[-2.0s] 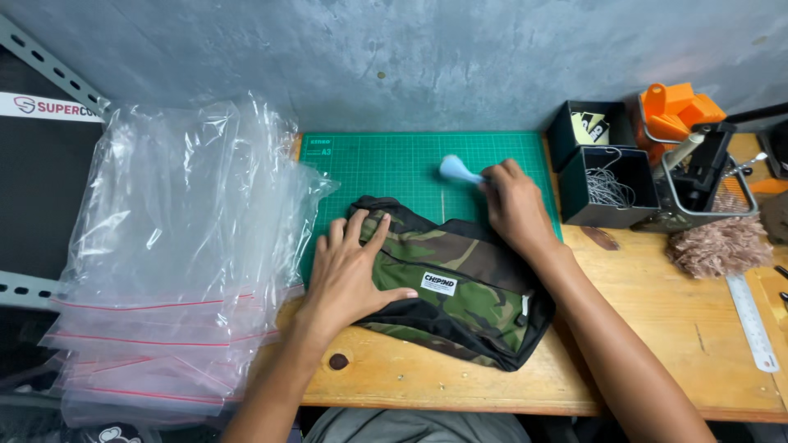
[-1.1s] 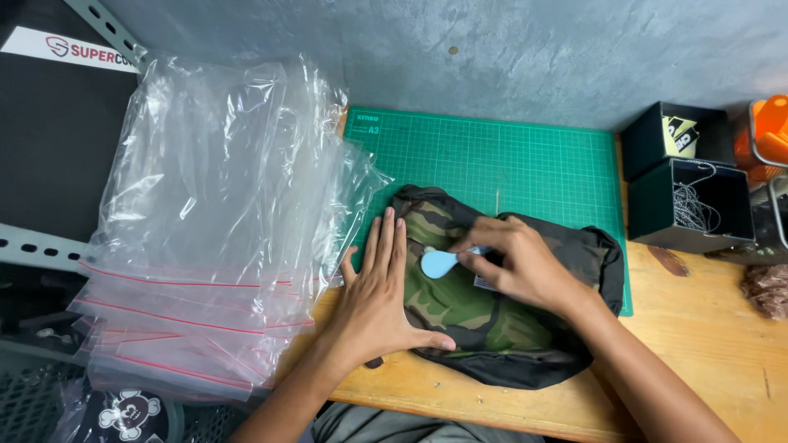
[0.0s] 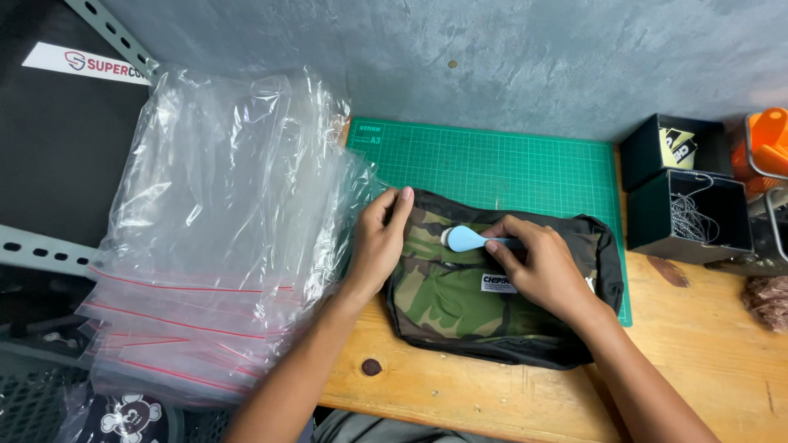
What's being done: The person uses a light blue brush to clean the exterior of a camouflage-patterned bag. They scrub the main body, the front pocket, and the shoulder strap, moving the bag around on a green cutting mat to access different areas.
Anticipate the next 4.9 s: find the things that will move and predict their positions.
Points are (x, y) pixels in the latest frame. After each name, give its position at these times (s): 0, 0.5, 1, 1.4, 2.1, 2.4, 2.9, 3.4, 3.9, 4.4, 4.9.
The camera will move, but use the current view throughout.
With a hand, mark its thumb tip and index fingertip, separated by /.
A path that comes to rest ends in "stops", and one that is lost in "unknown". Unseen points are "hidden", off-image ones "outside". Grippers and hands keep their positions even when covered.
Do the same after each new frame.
camouflage bag with black strap: (496, 281) (494, 281) (506, 281) (507, 280) (512, 288) (514, 292) (516, 294) (506, 294) (509, 297) (502, 281) (510, 292)
light blue brush: (480, 240) (482, 237) (490, 226) (492, 222) (483, 208) (477, 216) (465, 239) (500, 221) (469, 227) (481, 214) (476, 225)
left hand: (406, 197)/(416, 219) (409, 186)/(425, 198) (413, 223)/(408, 203) (414, 204)/(426, 188) (419, 217)/(429, 183) (429, 220)/(440, 192) (427, 216)/(446, 189) (414, 209)/(432, 185) (415, 208)/(419, 233) (416, 208)/(420, 198) (422, 223)/(438, 199)
right hand: (488, 246)/(482, 239) (492, 241)/(484, 236) (501, 233)/(494, 227) (501, 229)/(494, 224) (489, 220)/(484, 211) (486, 221)/(478, 215) (468, 240)/(460, 234) (508, 224)/(507, 218) (478, 234)/(470, 227) (492, 226)/(486, 218) (484, 232)/(480, 226)

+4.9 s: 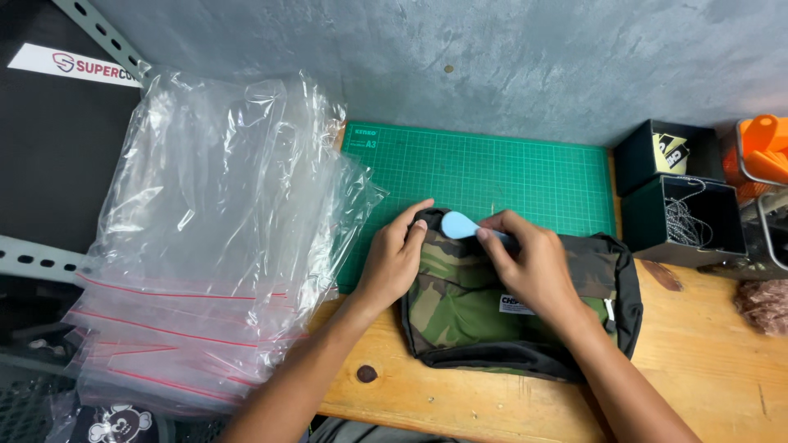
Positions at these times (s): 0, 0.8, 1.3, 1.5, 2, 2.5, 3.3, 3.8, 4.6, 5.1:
camouflage bag with black strap: (507, 295) (511, 306) (506, 302) (511, 309) (510, 315) (504, 326) (508, 337) (508, 342) (495, 319) (504, 320)
light blue brush: (473, 229) (486, 244) (505, 228) (510, 225) (505, 234) (520, 231) (524, 221) (569, 199) (566, 163) (509, 208)
left hand: (418, 226)/(434, 203) (414, 231)/(435, 196) (429, 223)/(434, 181) (445, 247)/(451, 187) (460, 254)/(463, 195) (472, 272)/(476, 225) (465, 266)/(469, 264) (469, 281)/(471, 243) (432, 240)/(433, 190) (435, 244)/(425, 179)
right hand: (480, 236)/(476, 230) (498, 249)/(494, 247) (514, 233)/(511, 226) (485, 246)/(481, 216) (486, 245)/(483, 237) (501, 270)/(510, 251) (513, 237)/(515, 238) (560, 215)/(578, 196) (565, 234)/(591, 156) (509, 219)/(503, 206)

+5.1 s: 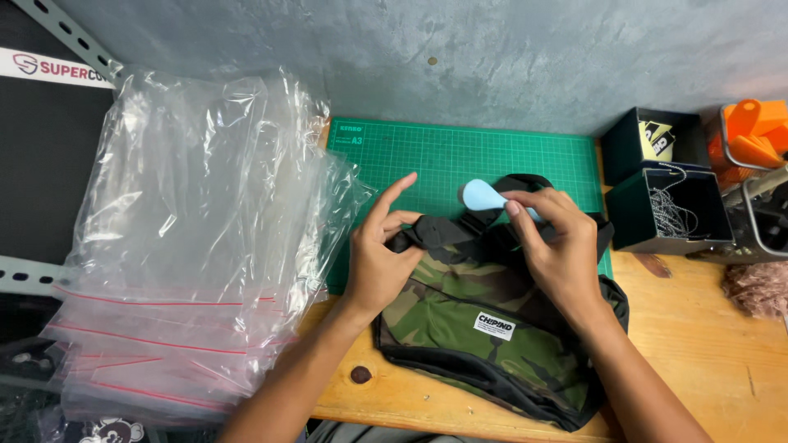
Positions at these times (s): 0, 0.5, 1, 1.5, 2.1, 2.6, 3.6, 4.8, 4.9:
camouflage bag with black strap: (496, 315) (494, 313) (489, 302) (497, 295) (501, 294) (498, 293) (499, 297) (491, 293) (490, 293)
light blue brush: (497, 201) (490, 204) (491, 235) (494, 255) (484, 219) (439, 217) (571, 250) (417, 219) (445, 229)
left hand: (424, 241)/(412, 175) (434, 233)/(422, 195) (395, 203)/(400, 235) (397, 199)/(374, 231) (405, 210)/(405, 180) (420, 242)/(412, 207) (422, 254)/(411, 194) (424, 280)/(437, 266) (424, 281)/(439, 266)
right hand: (497, 212)/(491, 200) (503, 208)/(497, 198) (503, 238)/(501, 232) (508, 253)/(500, 254) (493, 222)/(493, 214) (449, 219)/(448, 214) (584, 250)/(585, 252) (427, 220)/(428, 218) (456, 230)/(457, 228)

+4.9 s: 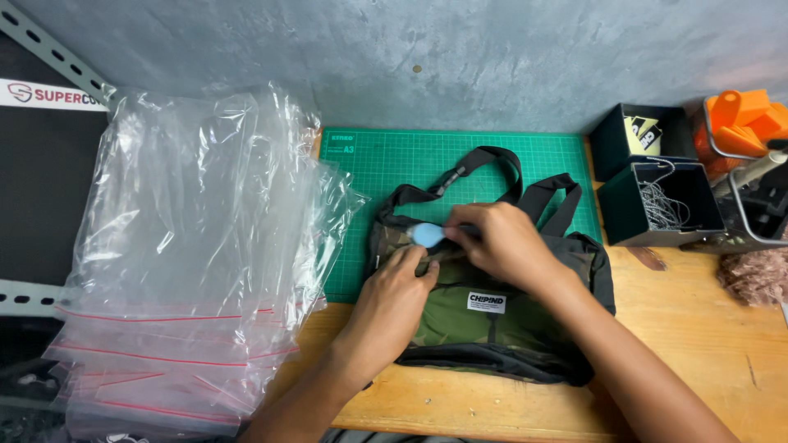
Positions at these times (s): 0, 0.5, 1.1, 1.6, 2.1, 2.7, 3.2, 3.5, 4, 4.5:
camouflage bag with black strap: (486, 295) (473, 295) (472, 287) (447, 271) (449, 274) stops
light blue brush: (440, 234) (381, 214) (501, 233) (527, 206) (514, 222) (506, 248) (546, 210) (549, 203) (544, 211) (524, 221)
left hand: (421, 286)/(435, 271) (414, 293)/(432, 270) (451, 294)/(435, 243) (412, 286)/(451, 234) (420, 286)/(442, 269) (436, 299)/(458, 273) stops
right hand: (450, 234)/(451, 233) (388, 214)/(393, 215) (510, 237)/(512, 231) (539, 215)/(541, 208) (525, 225)/(524, 219) (515, 245)/(510, 238) (557, 209)/(560, 210) (556, 203)/(562, 207) (547, 212)/(555, 215) (542, 227)/(532, 222)

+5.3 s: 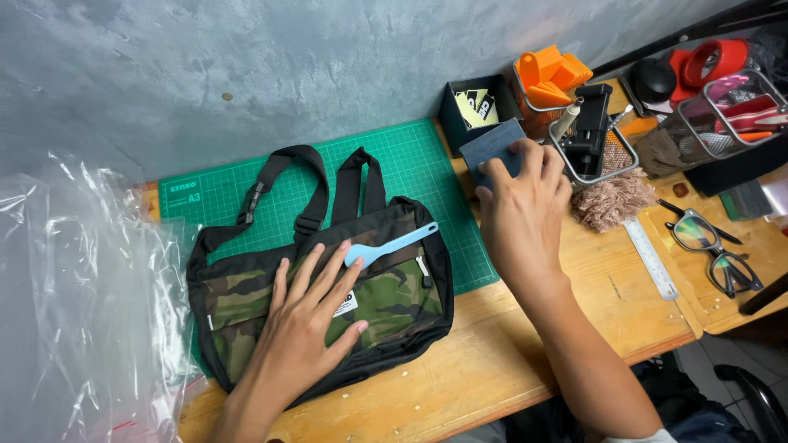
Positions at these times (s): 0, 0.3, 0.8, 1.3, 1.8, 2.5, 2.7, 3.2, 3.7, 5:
light blue brush: (384, 249) (384, 249) (384, 249) (417, 203) (347, 254) (411, 212) (364, 263) (410, 233) (426, 261) (433, 176)
black box of tag strings: (497, 155) (484, 169) (507, 165) stops
left hand: (361, 321)/(362, 258) (362, 322)/(362, 259) (360, 321)/(360, 260) (355, 318)/(347, 281) (353, 323)/(345, 289) (352, 330)/(344, 283) (349, 329)/(335, 294) (334, 316)/(323, 299) (402, 369)/(342, 260) (403, 360)/(344, 268)
right hand: (486, 195)/(487, 173) (467, 208)/(441, 203) (405, 206)/(403, 202) (421, 208)/(424, 206) (353, 256)/(348, 249) (412, 206)/(412, 209) (362, 264)/(364, 265) (412, 233)/(412, 236) (421, 257)/(423, 259) (430, 177)/(433, 178)

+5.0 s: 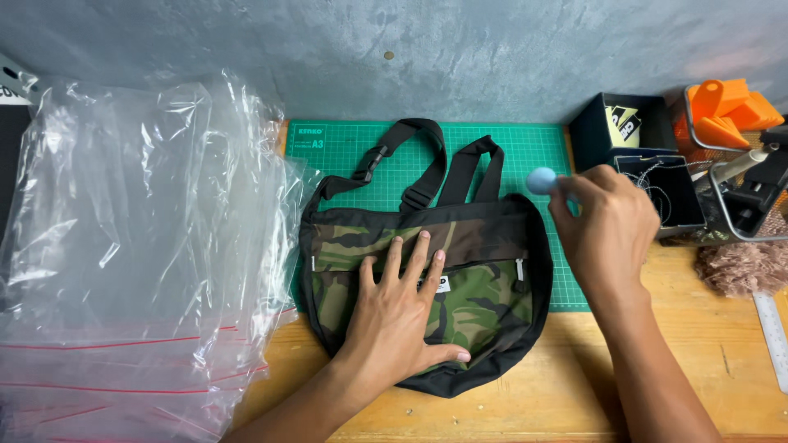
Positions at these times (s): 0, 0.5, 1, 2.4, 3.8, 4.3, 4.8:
camouflage bag with black strap: (433, 283) (435, 283) (434, 285) (431, 283) (449, 273) (474, 274) (473, 273)
light blue brush: (552, 186) (514, 210) (528, 214) (537, 201) (566, 172) (449, 234) (392, 279)
left hand: (472, 358)/(440, 251) (470, 360)/(441, 251) (470, 358)/(440, 250) (387, 259)/(382, 218) (348, 223)/(358, 218) (360, 241)/(384, 189) (342, 224)/(366, 177)
right hand: (555, 187)/(558, 188) (518, 210)/(521, 208) (533, 219)/(531, 208) (525, 212)/(541, 192) (567, 192)/(574, 156) (459, 244)/(447, 228) (397, 279)/(392, 278)

